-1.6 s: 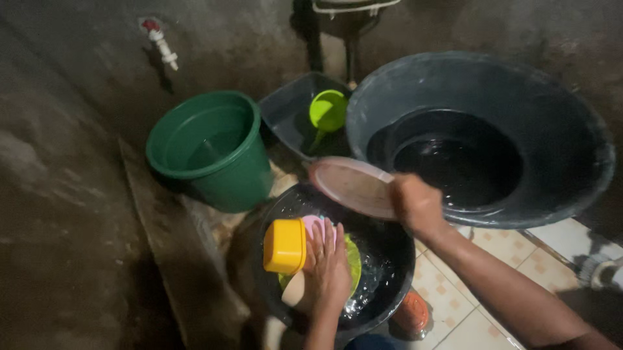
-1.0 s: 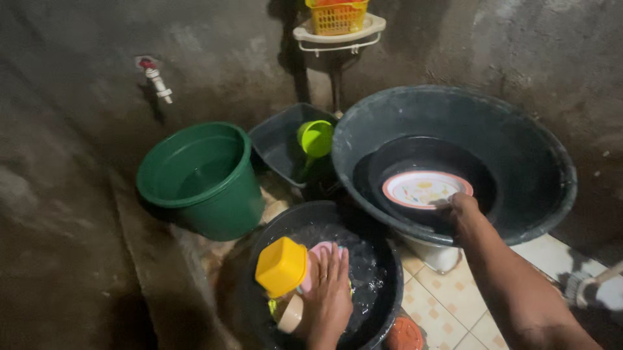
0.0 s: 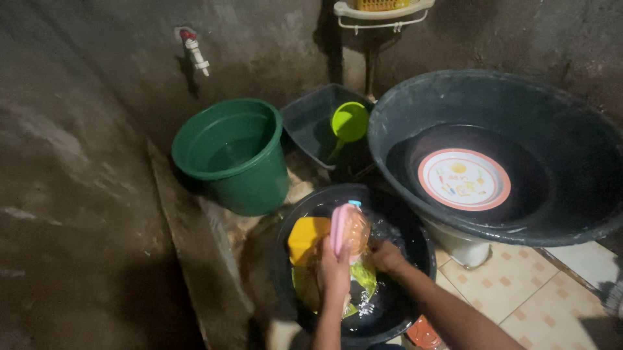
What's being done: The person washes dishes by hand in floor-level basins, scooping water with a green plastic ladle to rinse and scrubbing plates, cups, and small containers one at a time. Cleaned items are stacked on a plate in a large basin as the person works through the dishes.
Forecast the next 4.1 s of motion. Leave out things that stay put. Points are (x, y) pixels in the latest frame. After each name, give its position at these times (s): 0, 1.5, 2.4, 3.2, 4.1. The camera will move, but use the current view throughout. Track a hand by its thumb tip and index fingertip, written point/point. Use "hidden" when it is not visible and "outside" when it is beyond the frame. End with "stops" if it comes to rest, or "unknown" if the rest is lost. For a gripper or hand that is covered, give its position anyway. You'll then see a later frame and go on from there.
green cartoon plate: (337, 282) (468, 176) stops
pink plastic container: (348, 229) (365, 236) (357, 241) (365, 235) (454, 182)
yellow plastic container: (308, 240) (308, 240) (308, 240) (308, 240) (327, 232)
left hand: (346, 244)/(334, 237) (359, 244)/(354, 240) (346, 242)/(335, 221) (350, 243)/(350, 235) (342, 245)/(302, 220)
right hand: (364, 258)/(367, 254) (379, 234)/(389, 212) (367, 240)/(361, 238) (372, 228)/(359, 228) (456, 174)/(461, 171)

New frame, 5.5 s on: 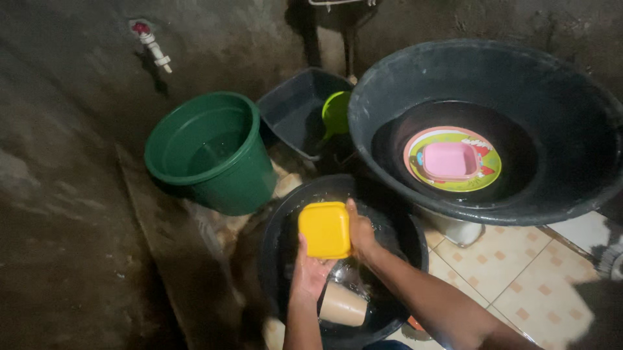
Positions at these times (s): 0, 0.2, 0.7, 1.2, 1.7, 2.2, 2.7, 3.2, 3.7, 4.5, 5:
yellow plastic container: (325, 230) (318, 245) (346, 220) (431, 135) (454, 151) stops
clear glass bowl: (352, 277) (352, 277) (352, 277) (352, 277) (372, 271) (339, 244) (329, 256) (378, 186) (454, 149) stops
bunch of spoons: hidden hidden hidden (302, 248) (302, 248) (302, 248) (302, 248) (318, 254) (332, 260) (312, 243) (325, 244)
left hand: (295, 236)/(315, 230) (284, 242)/(298, 238) (314, 213)/(316, 210) (352, 257)/(339, 236) (352, 273)/(340, 260) (341, 237)/(325, 230) (310, 238)/(312, 237) (319, 231)/(310, 217) (317, 269)/(316, 259) (316, 242)/(304, 254) (316, 252)/(314, 246)
right hand: (348, 206)/(334, 218) (363, 203)/(361, 210) (328, 198)/(323, 192) (449, 135)/(447, 136) (389, 264)/(380, 244) (349, 224)/(346, 229) (355, 209)/(339, 213) (391, 172)/(386, 170) (451, 151)/(452, 141) (366, 265)/(364, 260) (336, 232)/(345, 240)

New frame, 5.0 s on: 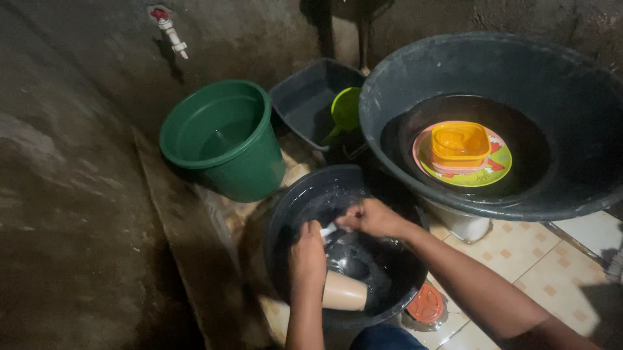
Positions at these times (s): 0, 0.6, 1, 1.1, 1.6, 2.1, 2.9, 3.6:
bunch of spoons: (328, 230) (307, 244) (318, 234) (325, 234) (338, 234) (321, 232) (314, 235) (306, 262)
left hand: (319, 238)/(317, 231) (325, 246)/(305, 231) (321, 233)/(315, 226) (326, 231)/(321, 222) (345, 237)/(346, 245) (327, 233)/(320, 231) (324, 237)/(318, 237) (317, 238)/(315, 247)
right hand: (338, 219)/(347, 227) (348, 243)/(349, 227) (351, 235)/(349, 231) (351, 237)/(351, 230) (349, 211)/(351, 217) (351, 233)/(349, 228) (354, 251)/(349, 239) (336, 277)/(331, 267)

